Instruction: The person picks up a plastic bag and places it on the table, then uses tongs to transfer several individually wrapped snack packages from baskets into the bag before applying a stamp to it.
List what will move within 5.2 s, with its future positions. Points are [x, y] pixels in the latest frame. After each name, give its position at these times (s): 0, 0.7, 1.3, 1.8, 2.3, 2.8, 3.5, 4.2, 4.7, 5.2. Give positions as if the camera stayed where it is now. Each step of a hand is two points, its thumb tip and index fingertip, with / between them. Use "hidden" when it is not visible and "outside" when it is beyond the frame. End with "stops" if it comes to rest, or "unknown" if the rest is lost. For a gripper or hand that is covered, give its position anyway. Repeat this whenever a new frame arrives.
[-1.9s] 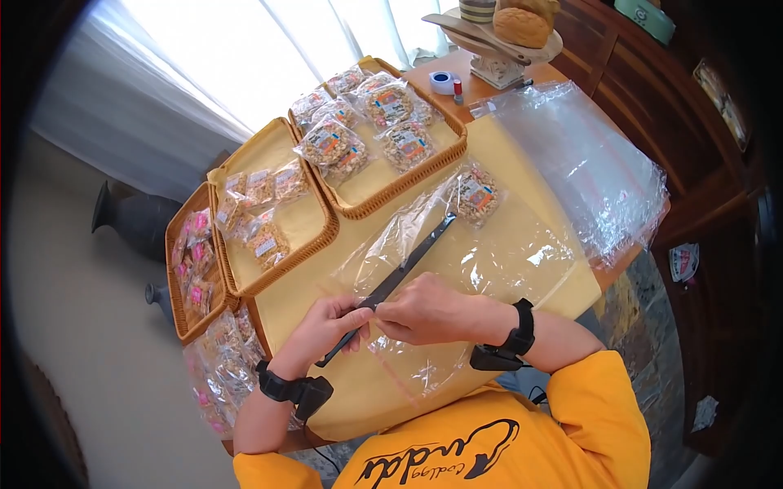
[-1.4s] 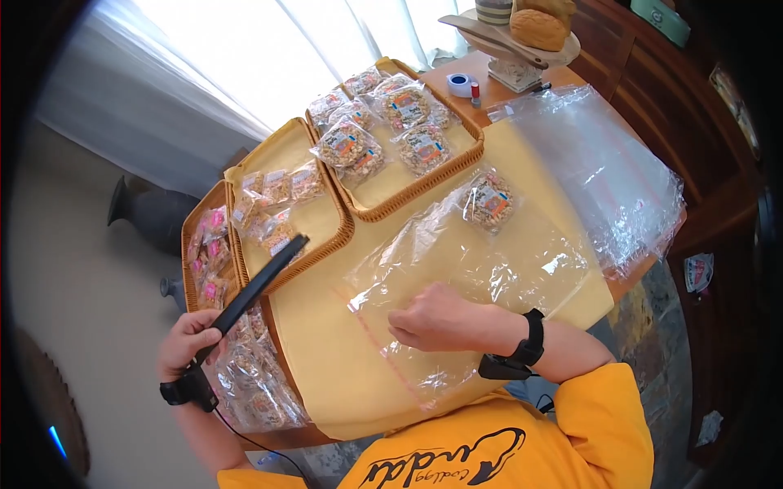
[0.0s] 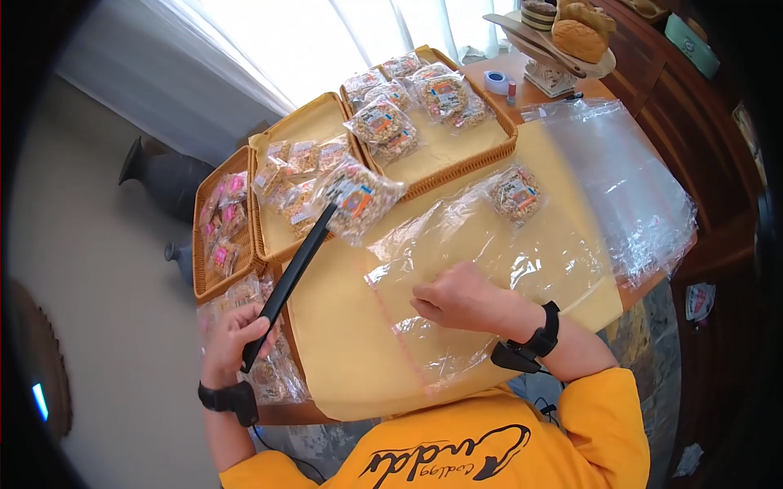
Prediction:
black tongs: [288, 282] [360, 334] [396, 315] [411, 311] [484, 255] [377, 295] [304, 185] [320, 176] [282, 326] [393, 326]
clear plastic bag with pink strip: [486, 263] [497, 263] [501, 259] [504, 257] [506, 249] [508, 246] [492, 243] [495, 241] [497, 250] [503, 253]
round snack pack with colorful label: [358, 199] [433, 270] [487, 244] [514, 237] [548, 214] stops
round snack pack with colorful label: [378, 122] [378, 122] [378, 122] [378, 122] [378, 122] [378, 122] [378, 122] [387, 121] [342, 259] [470, 251]
left hand: [267, 320]/[272, 324] [332, 367]/[336, 371] [376, 338]/[374, 343] [396, 328]/[398, 332] [425, 293]/[439, 294] [326, 321]/[327, 319] [286, 203]/[288, 213] [306, 191]/[308, 200] [258, 357]/[263, 356] [366, 355]/[371, 356]
right hand: [417, 300]/[436, 302] [412, 297]/[431, 298] [418, 302]/[433, 301] [415, 309]/[431, 305] [424, 294]/[432, 288] [422, 278]/[440, 283] [421, 281]/[442, 284] [422, 280]/[442, 284] [422, 279]/[436, 280] [421, 278]/[434, 281]

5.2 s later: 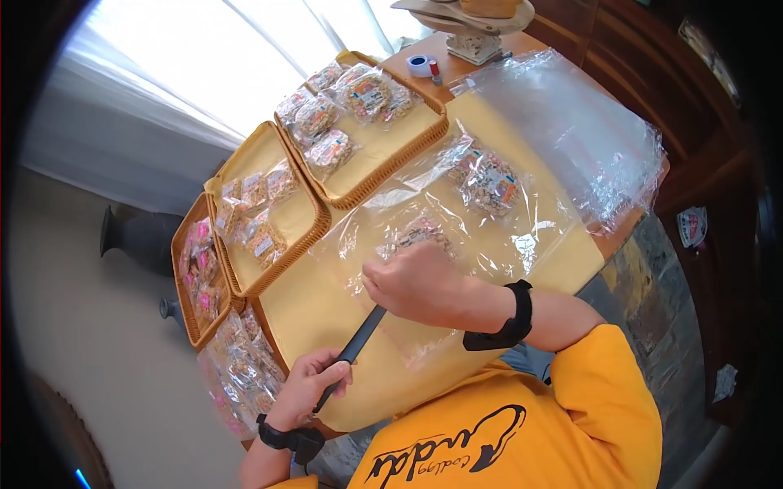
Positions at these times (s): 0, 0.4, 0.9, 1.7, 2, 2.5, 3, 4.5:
black tongs: [365, 331] [449, 263] [464, 266] [456, 254] [452, 253] [424, 235] [301, 343] [217, 312]
clear plastic bag with pink strip: [450, 235] [454, 231] [459, 228] [456, 227] [457, 225] [450, 227] [422, 227] [407, 236]
round snack pack with colorful label: [420, 241] [493, 217] [529, 212] stops
left hand: [345, 364]/[351, 364] [400, 327]/[404, 329] [418, 307]/[417, 310] [398, 297]/[400, 299] [386, 315]/[388, 316] [389, 289]/[396, 288] [269, 379]/[276, 367] [214, 333]/[217, 338]

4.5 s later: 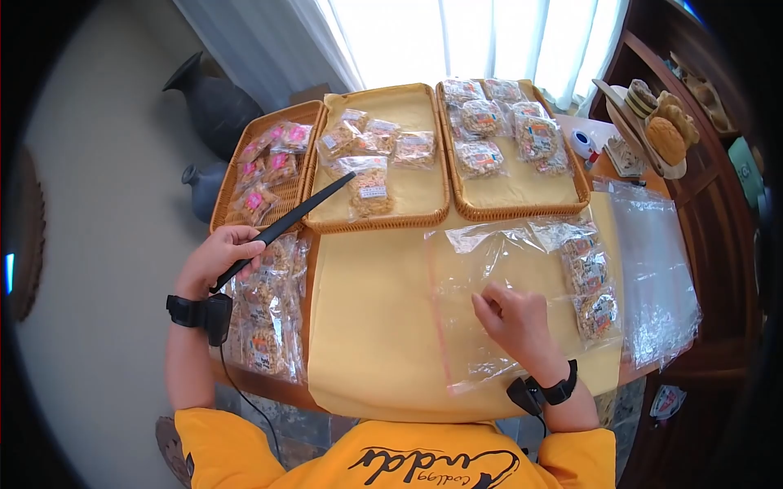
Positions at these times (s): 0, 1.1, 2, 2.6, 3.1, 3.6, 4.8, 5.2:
black tongs: [281, 226] [350, 329] [373, 327] [413, 318] [458, 289] [431, 285] [342, 222] [369, 214]
clear plastic bag with pink strip: [524, 284] [537, 290] [536, 292] [547, 290] [547, 289] [547, 290] [532, 287] [534, 287]
square golden snack pack: [368, 188] [418, 318] [476, 306] [497, 279] [525, 246] stops
left hand: [263, 245]/[262, 251] [300, 342]/[301, 342] [328, 340]/[328, 337] [387, 334]/[385, 339] [444, 304]/[440, 310] [393, 309]/[390, 311] [325, 233]/[328, 240] [366, 216]/[369, 229]

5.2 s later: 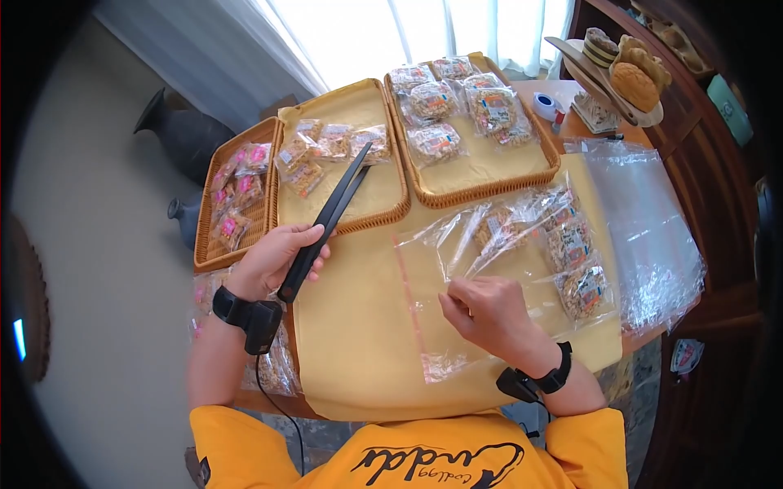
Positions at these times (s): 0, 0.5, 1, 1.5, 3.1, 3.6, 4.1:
black tongs: [324, 222] [319, 231] [336, 350] [409, 305] [415, 308] [410, 315] [413, 303]
clear plastic bag with pink strip: [504, 269] [503, 271] [514, 273] [528, 271] stops
square golden snack pack: [371, 144] [363, 151] [405, 304] [505, 272] [528, 275] [528, 277] [530, 268]
left hand: [322, 225]/[328, 237] [313, 243]/[319, 254] [305, 372]/[309, 374] [384, 317]/[385, 316] [389, 327]/[392, 327] [386, 335]/[387, 339] [386, 327]/[386, 329]

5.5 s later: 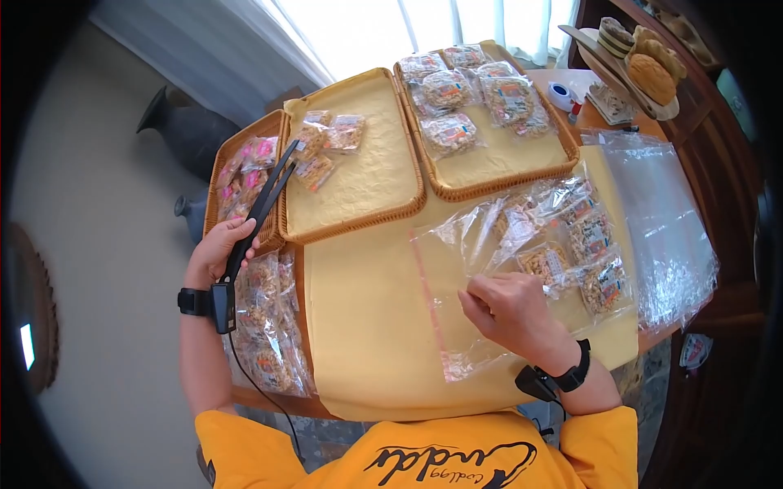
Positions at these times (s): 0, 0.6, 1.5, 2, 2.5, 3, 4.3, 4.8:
black tongs: [258, 213] [275, 273] [433, 346] [461, 355] [462, 345] [459, 338] [359, 295] [197, 269]
clear plastic bag with pink strip: [520, 267] [531, 270] [550, 275] [546, 275] [529, 276] [518, 280] [503, 281] [494, 279]
square golden snack pack: [307, 142] [342, 195] [541, 292] [559, 312] [566, 313] [557, 321] stops
left hand: [253, 219]/[252, 231] [258, 303]/[262, 307] [413, 367]/[415, 365] [446, 370]/[441, 364] [428, 366]/[422, 360] [420, 358]/[423, 357] [330, 332]/[334, 322] [192, 291]/[197, 291]
right hand: [467, 294]/[484, 302] [470, 294]/[485, 302] [465, 303]/[481, 309] [461, 308]/[477, 312] [550, 308]/[552, 303] [562, 309]/[560, 292] [425, 321]/[444, 329] [441, 310]/[466, 321]

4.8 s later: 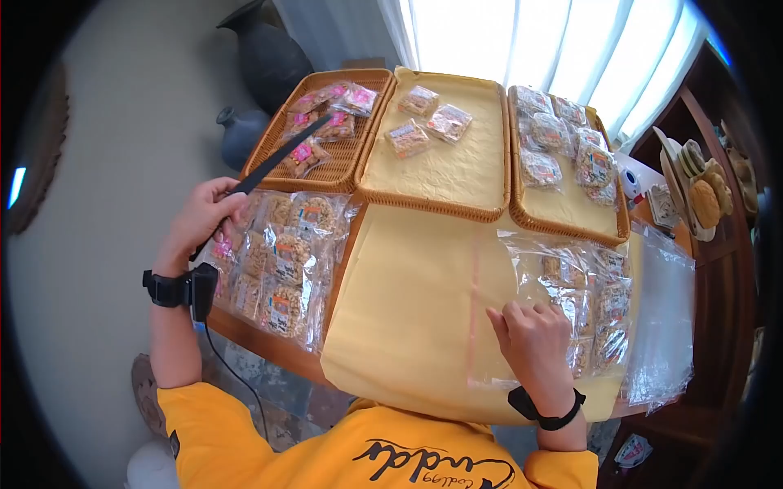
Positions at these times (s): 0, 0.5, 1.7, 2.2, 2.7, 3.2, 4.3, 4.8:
black tongs: [259, 175] [227, 189] [225, 194] [239, 187] [258, 201] [268, 200] [403, 299] [441, 291]
clear plastic bag with pink strip: [551, 303] [549, 299] [554, 305] [557, 309] [554, 306] [560, 309] [575, 313] [574, 311]
snack pack with pink label: [305, 155] [305, 155] [302, 149] [319, 161] [335, 170] [335, 170] [482, 275] [516, 261]
left hand: [243, 195]/[246, 198] [213, 194]/[211, 207] [219, 208]/[220, 213] [228, 203]/[232, 210] [219, 234]/[225, 195] [242, 230]/[254, 186] [371, 320]/[375, 323] [422, 307]/[423, 307]

